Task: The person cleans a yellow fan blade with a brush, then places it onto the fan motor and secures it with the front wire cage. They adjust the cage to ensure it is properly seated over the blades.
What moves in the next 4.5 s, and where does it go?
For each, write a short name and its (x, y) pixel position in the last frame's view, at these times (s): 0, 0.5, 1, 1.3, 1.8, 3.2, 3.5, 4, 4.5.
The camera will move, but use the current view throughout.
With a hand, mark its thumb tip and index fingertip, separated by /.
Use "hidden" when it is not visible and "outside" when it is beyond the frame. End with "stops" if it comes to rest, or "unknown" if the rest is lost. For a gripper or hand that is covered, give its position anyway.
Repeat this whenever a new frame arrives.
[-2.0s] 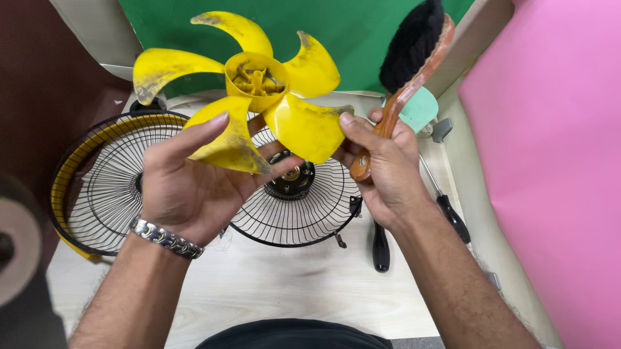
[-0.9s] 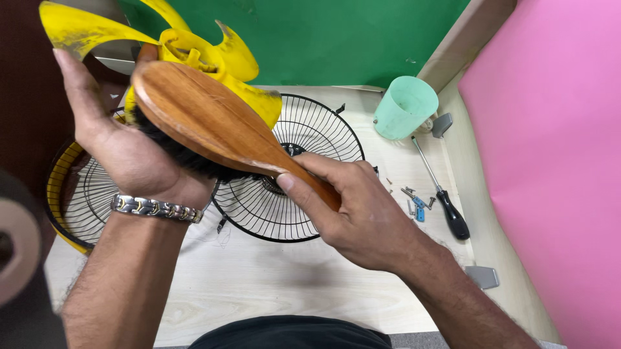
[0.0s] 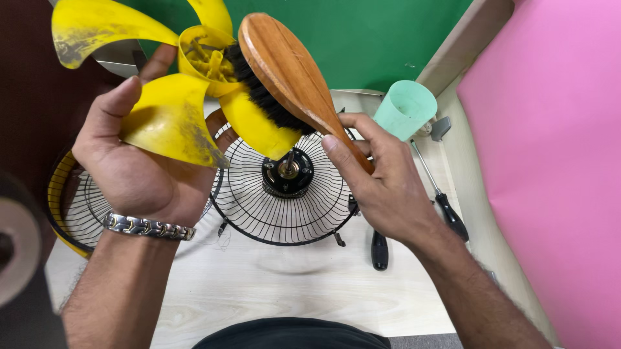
yellow fan blade: (207, 61) (194, 80) (198, 89) (215, 89) (196, 82) (197, 80) (196, 75) (224, 89) (213, 85)
wooden brush with black bristles: (298, 89) (281, 116) (289, 129) (290, 111) (287, 116) (279, 134) (285, 130) (288, 96) (305, 115)
left hand: (114, 72)/(177, 33) (147, 68)/(189, 59) (212, 103)/(191, 52) (213, 94)/(209, 59) (156, 64)/(195, 57) (162, 56)/(196, 56) (176, 73)/(184, 69) (194, 70)/(233, 73) (175, 55)/(221, 53)
right hand: (328, 143)/(325, 127) (320, 169)/(313, 144) (329, 152)/(312, 182) (326, 139)/(308, 161) (327, 162)/(320, 150) (323, 180)/(309, 168) (325, 166)/(298, 185) (325, 147)/(315, 136) (349, 161)/(337, 147)

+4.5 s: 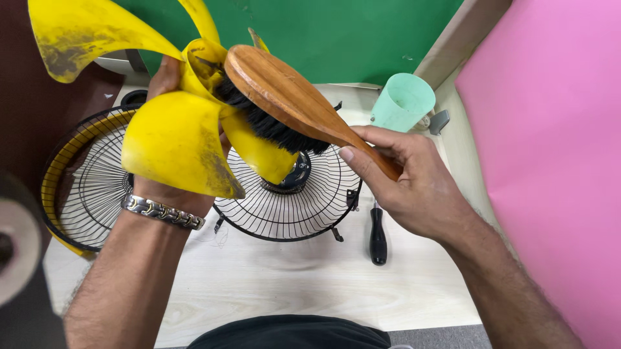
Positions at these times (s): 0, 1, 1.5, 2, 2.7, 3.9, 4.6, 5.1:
yellow fan blade: (206, 78) (224, 84) (188, 84) (223, 93) (260, 79) (199, 91) (183, 57) (224, 70)
wooden brush with black bristles: (301, 109) (296, 117) (268, 129) (373, 81) (419, 68) (239, 95) (263, 100) (303, 78)
left hand: (166, 46)/(214, 46) (194, 71)/(218, 75) (153, 61)/(176, 64) (257, 108)/(208, 65) (153, 69)/(185, 66) (183, 106)/(188, 79) (154, 81)/(161, 18) (138, 99)/(168, 60)
right hand: (345, 155)/(334, 141) (326, 146)/(304, 172) (312, 171)/(300, 191) (334, 116)/(344, 135) (351, 109)/(386, 98) (289, 142)/(288, 162) (307, 135)/(304, 157) (339, 113)/(330, 139)

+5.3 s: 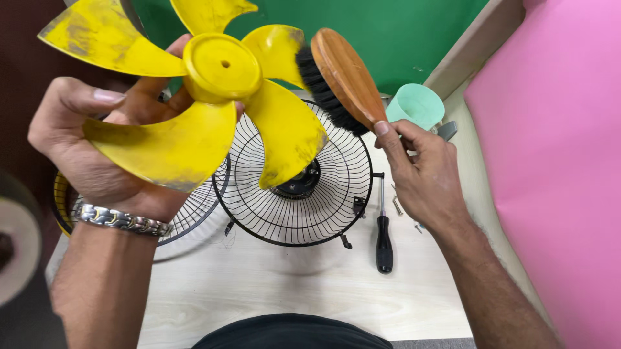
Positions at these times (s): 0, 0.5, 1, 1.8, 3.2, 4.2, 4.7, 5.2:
yellow fan blade: (222, 71) (256, 97) (280, 144) (292, 184) (239, 128) (269, 143) (301, 147) (305, 147)
wooden brush with black bristles: (354, 92) (339, 86) (357, 104) (363, 106) (432, 246) (405, 208) stops
left hand: (114, 100)/(165, 64) (129, 107)/(173, 127) (189, 126)/(240, 90) (198, 119)/(288, 131) (175, 136)/(210, 118) (217, 142)/(249, 125) (270, 149)/(290, 127) (207, 160)/(199, 151)
right hand: (381, 129)/(379, 152) (370, 129)/(363, 123) (391, 124)/(383, 149) (394, 114)/(393, 147) (419, 262)/(435, 268) (399, 208)/(406, 212) (289, 170)/(311, 124) (292, 170)/(313, 128)

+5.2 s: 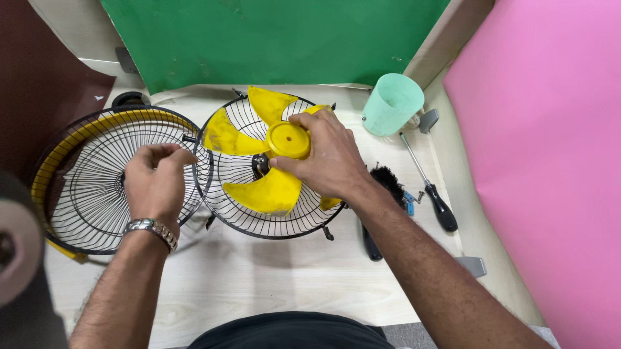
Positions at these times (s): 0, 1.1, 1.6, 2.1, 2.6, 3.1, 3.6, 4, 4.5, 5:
yellow fan blade: (287, 142) (280, 147) (281, 153) stops
left hand: (187, 160)/(179, 151) (195, 164)/(219, 168) (195, 163)/(217, 169) (192, 159)/(217, 169) (236, 165)/(223, 172) (244, 177)/(221, 169) (231, 159)/(219, 169) (234, 160)/(219, 171) (233, 167)/(219, 169) (225, 163)/(220, 170)
right hand: (274, 166)/(295, 121) (272, 174)/(285, 126) (268, 178)/(289, 133) (263, 177)/(293, 137) (252, 171)/(304, 145) (276, 176)/(279, 121) (257, 167)/(300, 149) (260, 146)/(307, 160) (285, 133)/(305, 173) (304, 146)/(300, 179)

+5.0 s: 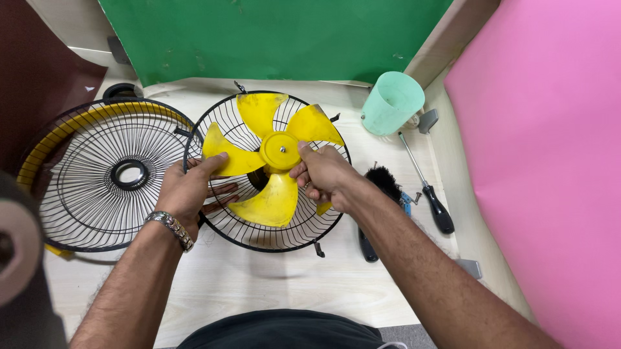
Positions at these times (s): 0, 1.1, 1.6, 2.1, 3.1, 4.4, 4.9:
left hand: (220, 158)/(215, 165) (191, 111)/(211, 134) (201, 89)/(202, 107) (202, 137)/(213, 148) (179, 143)/(211, 152) (178, 148)/(209, 155) (172, 145)/(204, 152)
right hand: (302, 143)/(297, 176) (317, 173)/(319, 168) (313, 172)/(316, 166) (317, 168)/(321, 162) (291, 155)/(301, 137) (267, 165)/(281, 123) (256, 136)/(301, 161)

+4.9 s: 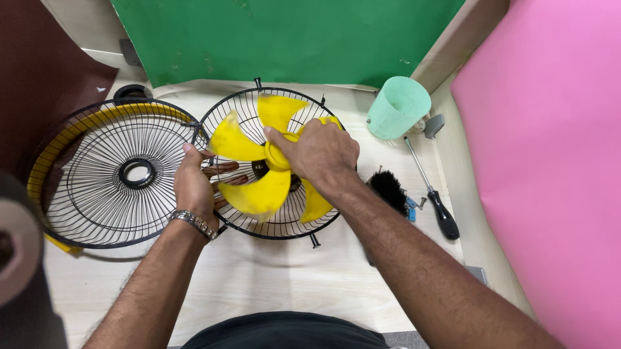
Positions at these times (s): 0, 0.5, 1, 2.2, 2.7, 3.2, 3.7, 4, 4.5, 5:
yellow fan blade: (283, 153) (282, 153) (288, 159) (286, 152) (305, 151) stops
wooden brush with black bristles: (391, 197) (391, 197) (391, 197) (391, 197) (391, 197) (405, 220) (412, 198) (430, 180) (450, 167) (437, 175)
black front wire cage: (128, 174) (128, 174) (128, 174) (128, 174) (128, 174) (130, 168) (129, 167) (135, 166) (112, 107) (76, 26)
yellow plastic rim strip: (70, 130) (70, 130) (70, 130) (70, 130) (70, 130) (70, 130) (70, 130) (70, 130) (100, 112) (109, 107)
left hand: (183, 144)/(214, 152) (195, 131)/(220, 140) (195, 128)/(218, 142) (185, 142)/(219, 160) (171, 164)/(176, 173) (125, 212)/(90, 211) (98, 226)/(63, 247) (97, 226)/(94, 235) (97, 176)/(88, 173) (62, 132)/(59, 119)
right hand: (265, 137)/(308, 162) (273, 171)/(285, 129) (282, 163)/(320, 157) (276, 141)/(298, 181) (382, 198)/(393, 199) (375, 236)/(402, 209) (386, 210)/(408, 189) (400, 184)/(410, 173) (401, 167)/(400, 156) (377, 179)/(379, 159)

